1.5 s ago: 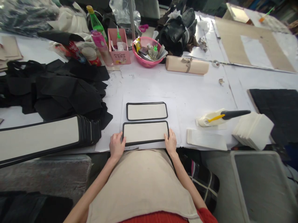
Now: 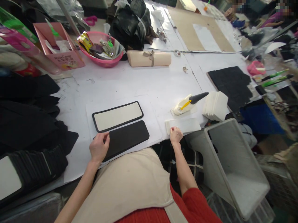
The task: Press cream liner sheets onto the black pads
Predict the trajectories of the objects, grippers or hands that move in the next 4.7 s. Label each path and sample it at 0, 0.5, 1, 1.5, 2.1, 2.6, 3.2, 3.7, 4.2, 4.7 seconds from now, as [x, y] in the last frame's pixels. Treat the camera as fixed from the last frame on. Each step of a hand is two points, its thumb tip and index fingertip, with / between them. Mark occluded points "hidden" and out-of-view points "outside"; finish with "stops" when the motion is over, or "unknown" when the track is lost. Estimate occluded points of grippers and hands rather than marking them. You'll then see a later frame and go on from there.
cream liner sheet: [185, 126] [185, 126] [184, 126] [179, 127] [179, 132] [159, 143] [130, 140] [120, 142] [122, 140] [122, 139]
left hand: [109, 136]/[109, 134] [112, 141]/[112, 139] [111, 141]/[113, 138] [111, 142]/[113, 138] [121, 140]/[122, 138] [128, 139]/[129, 141] [103, 150]/[102, 152] [93, 156]/[92, 158] [96, 151]/[95, 153] [97, 150]/[97, 151]
right hand: [172, 129]/[172, 129] [171, 129]/[171, 129] [171, 128]/[171, 128] [185, 128]/[186, 128] [192, 144]/[195, 144] [178, 150]/[182, 149] [154, 132]/[157, 134] [146, 132]/[146, 133] stops

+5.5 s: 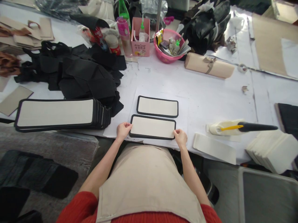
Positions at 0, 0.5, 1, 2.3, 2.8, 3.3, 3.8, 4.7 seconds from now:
left hand: [132, 125]/[131, 126] [132, 125]/[131, 126] [132, 125]/[131, 127] [132, 125]/[130, 127] [151, 131]/[154, 122] [151, 131]/[154, 121] [147, 130]/[149, 120] [142, 130]/[145, 120]
right hand: [175, 132]/[174, 132] [175, 131]/[174, 132] [175, 132]/[174, 132] [156, 128]/[158, 120] [156, 129]/[159, 120] [167, 129]/[173, 121] [155, 130]/[155, 121] [166, 130]/[170, 122]

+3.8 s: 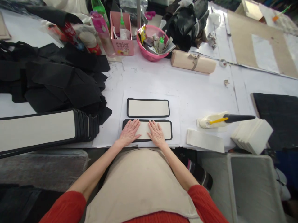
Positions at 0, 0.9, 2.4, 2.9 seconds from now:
cream liner sheet: [147, 130] [147, 130] [148, 110] [149, 109]
black rounded pad: [147, 130] [147, 130] [148, 110] [149, 109]
left hand: [140, 134]/[141, 123] [135, 134]/[137, 123] [128, 106]/[125, 107] [129, 106]/[128, 106]
right hand: [148, 132]/[148, 123] [160, 131]/[163, 122] [169, 110]/[169, 107] [168, 108]/[170, 107]

